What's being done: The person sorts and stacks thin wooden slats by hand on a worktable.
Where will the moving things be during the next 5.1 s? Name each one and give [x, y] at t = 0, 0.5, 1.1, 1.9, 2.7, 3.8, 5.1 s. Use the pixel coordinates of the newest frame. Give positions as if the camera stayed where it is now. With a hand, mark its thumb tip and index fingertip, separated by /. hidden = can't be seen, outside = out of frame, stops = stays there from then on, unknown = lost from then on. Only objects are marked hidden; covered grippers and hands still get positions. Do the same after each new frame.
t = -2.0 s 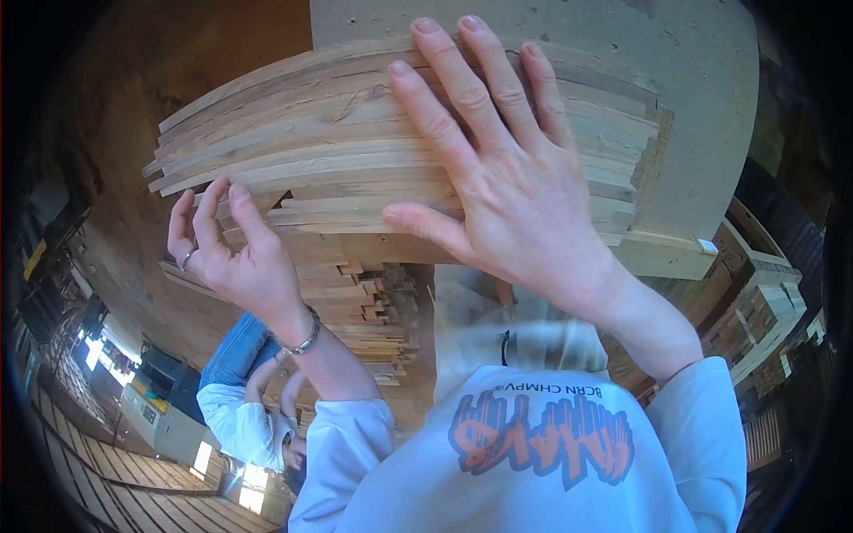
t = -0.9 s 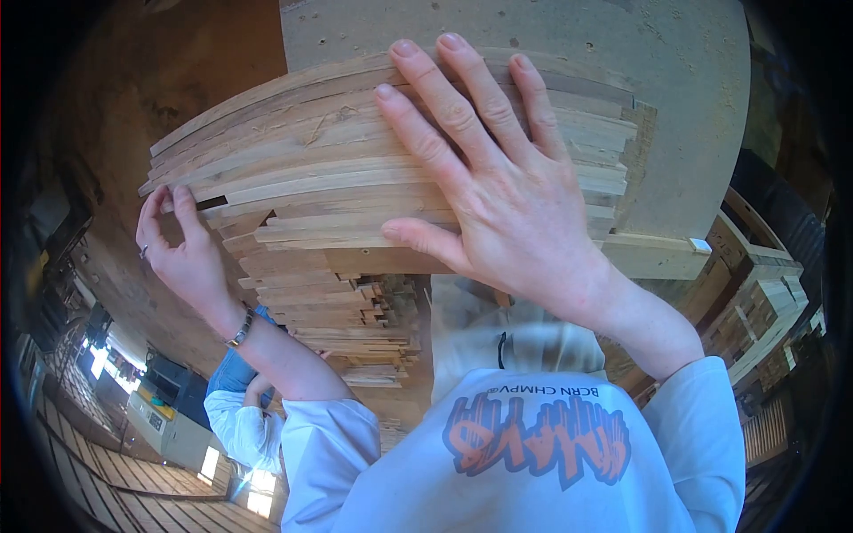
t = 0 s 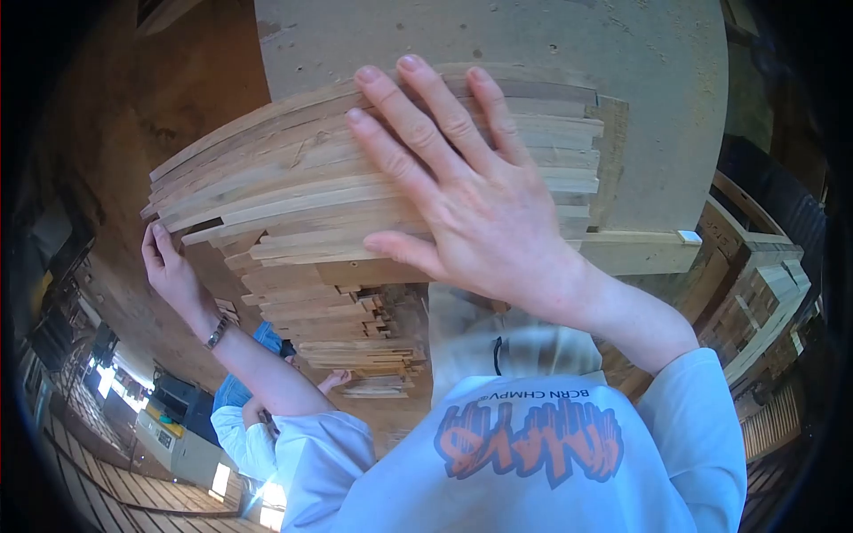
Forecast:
bundle of thin wooden slats: [380, 173] [381, 176] [337, 173] [383, 172] [381, 179] [386, 199] [379, 189]
left hand: [158, 227]/[155, 221] [167, 220]/[153, 223] [164, 216]/[161, 218] [154, 205]/[141, 202] [153, 192]/[148, 188] [578, 93]/[601, 83] [602, 99]/[594, 87]
right hand: [377, 248]/[361, 121] [379, 250]/[363, 120] [376, 246]/[367, 114] [378, 245]/[368, 118] [389, 248]/[376, 115] [401, 247]/[392, 130] [425, 268]/[393, 117]

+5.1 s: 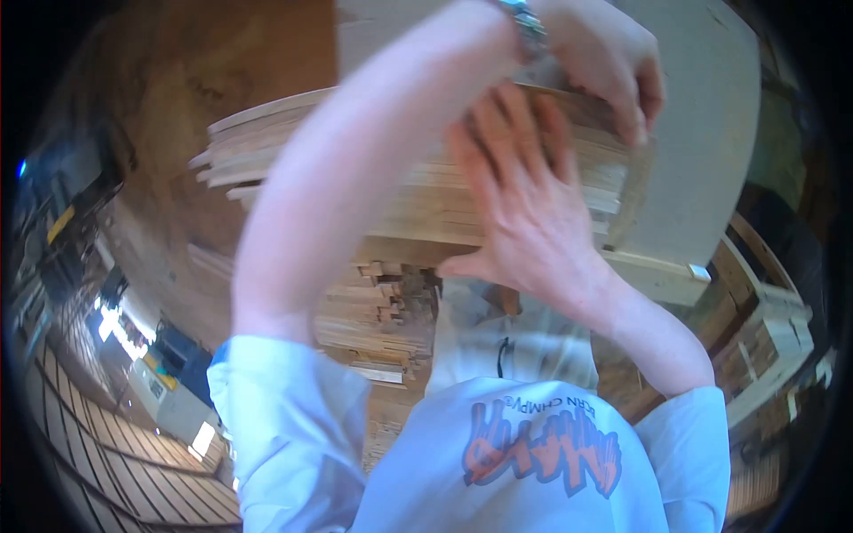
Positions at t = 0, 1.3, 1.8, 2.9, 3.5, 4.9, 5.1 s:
bundle of thin wooden slats: [433, 180] [380, 172] [370, 174] [376, 176] [381, 178] [388, 162] [386, 157]
sliding saw table board: [693, 107] [542, 11] [542, 10] [571, 39] [556, 67] [537, 64] [537, 56]
left hand: [634, 136]/[630, 124] [276, 189]/[258, 107] [280, 189]/[254, 107] [284, 185]/[256, 107] [281, 188]/[250, 109] [284, 170]/[258, 92] [284, 166]/[258, 88]
right hand: [457, 257]/[455, 120] [468, 291]/[438, 121] [463, 299]/[428, 129] [462, 286]/[420, 130] [468, 270]/[417, 146] [474, 244]/[421, 136] [476, 237]/[424, 128]

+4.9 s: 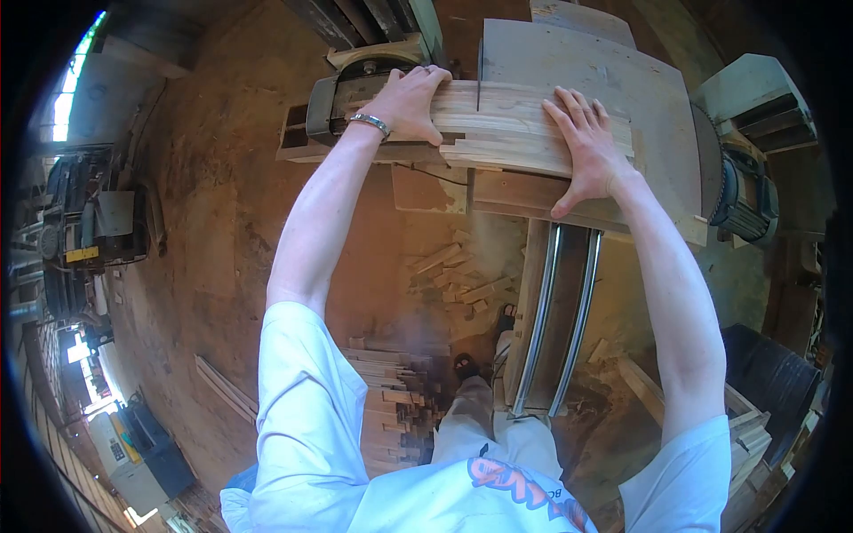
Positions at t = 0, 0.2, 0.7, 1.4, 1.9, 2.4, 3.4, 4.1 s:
bundle of thin wooden slats: [520, 128] [518, 127] [520, 124] [534, 120] [536, 107] [536, 254] outside outside
bunch of short slat offcuts: hidden hidden hidden [407, 96] [393, 381] [395, 459] [446, 527] hidden
sliding saw table board: [586, 80] [585, 77] [586, 76] [585, 74] [603, 80] [601, 178] [528, 231] [528, 231]
left hand: [434, 137]/[449, 79] [434, 135]/[450, 77] [435, 131]/[450, 75] [409, 129]/[400, 70] [410, 409]/[379, 367] [409, 483]/[384, 437] outside/[431, 502] unknown
right hand: [563, 205]/[548, 98] [563, 203]/[548, 97] [563, 199]/[549, 96] [563, 188]/[549, 91] [549, 152]/[550, 73] [546, 305]/[545, 205] outside/[594, 521] outside

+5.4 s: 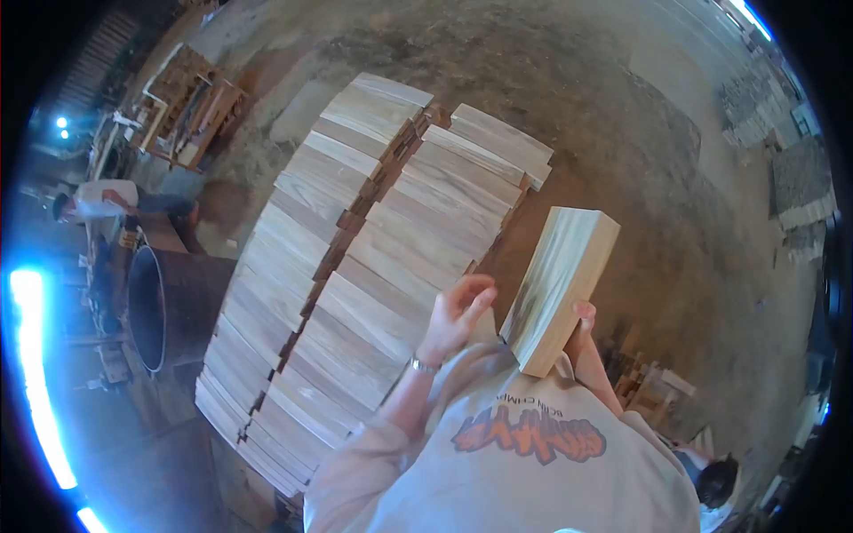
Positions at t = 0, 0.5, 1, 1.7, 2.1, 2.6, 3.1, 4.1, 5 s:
bundle of thin wooden slats: [560, 286] [587, 119] [564, 94] [513, 172] [436, 425] [290, 514] [264, 532] [258, 504] [231, 507]
left hand: [490, 296]/[489, 285] [509, 146]/[476, 125] [497, 138]/[469, 124] [509, 175]/[462, 186] [435, 396]/[406, 397] [303, 501]/[304, 494] [264, 521]/[273, 516] [257, 509]/[260, 505] [234, 499]/[238, 495]
right hand: [580, 309]/[550, 280] [615, 133]/[581, 135] [586, 106]/[573, 124] [516, 139]/[481, 175] [410, 340]/[410, 364] [277, 471]/[302, 475] [245, 496]/[263, 491] [272, 483]/[285, 469] [246, 473]/[260, 460]

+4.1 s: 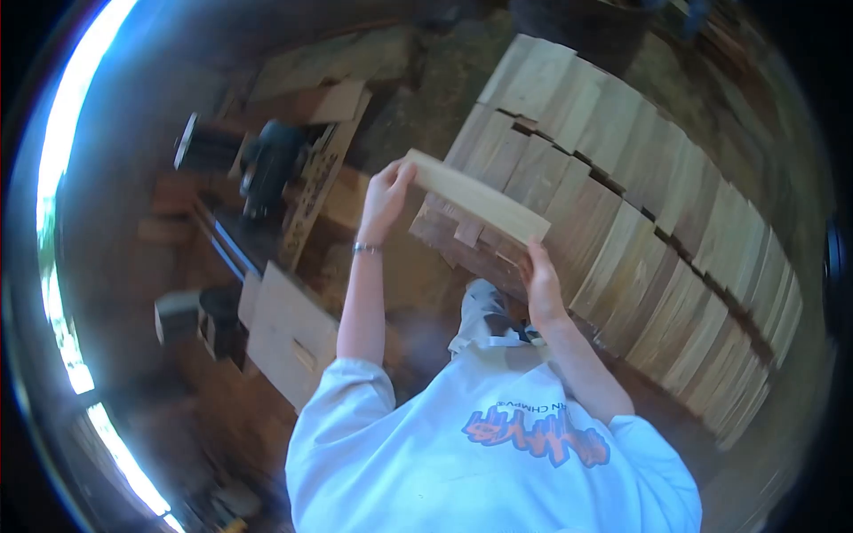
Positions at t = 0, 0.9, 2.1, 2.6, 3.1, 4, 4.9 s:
bundle of thin wooden slats: [477, 204] [461, 150] [454, 183] [474, 189] [501, 257] hidden hidden
left hand: [412, 167]/[409, 163] [432, 126]/[428, 127] [422, 196]/[440, 170] [441, 204]/[462, 180] [597, 411]/[629, 406] [484, 529]/outside [421, 469]/[431, 488]
right hand: [537, 237]/[528, 231] [547, 188]/[560, 205] [499, 245]/[513, 206] [498, 245]/[523, 207] [580, 403]/[607, 394] [479, 517]/[476, 515] [391, 444]/[392, 437]

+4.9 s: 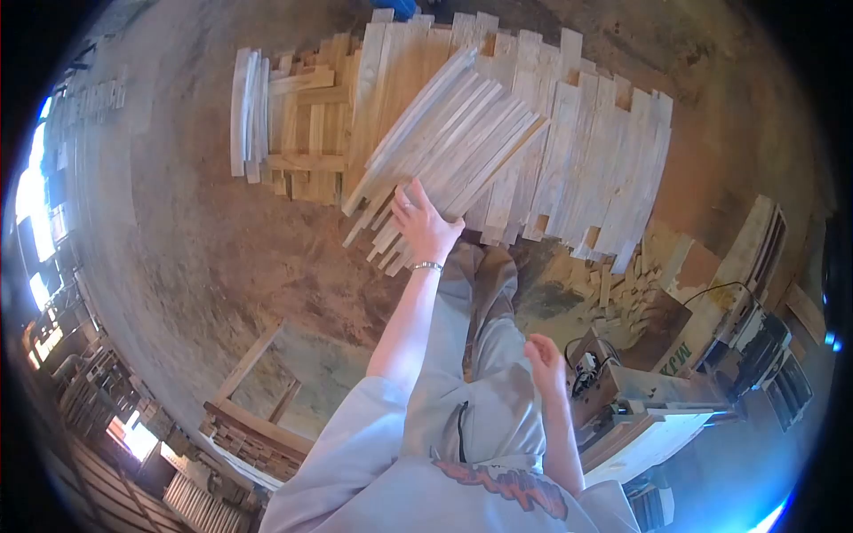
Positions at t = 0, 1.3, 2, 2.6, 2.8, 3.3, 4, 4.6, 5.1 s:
bundle of thin wooden slats: [460, 167] [569, 315] [686, 469] [677, 468] [671, 442] [674, 457] [688, 460] [669, 465] [672, 470]
left hand: [460, 222]/[412, 179] [485, 331]/[498, 252] [688, 435]/[696, 452] [718, 399]/[729, 376] [706, 402]/[704, 380] [701, 415]/[698, 391] [736, 381]/[744, 369] [714, 412]/[720, 409] [703, 422]/[709, 416]
right hand: [527, 346]/[530, 337] [507, 387]/[509, 375] [686, 464]/[693, 467] [676, 439]/[678, 445] [676, 439]/[679, 446] [670, 447]/[676, 453] [659, 454]/[670, 459] [624, 463]/[659, 464] [623, 462]/[659, 464]

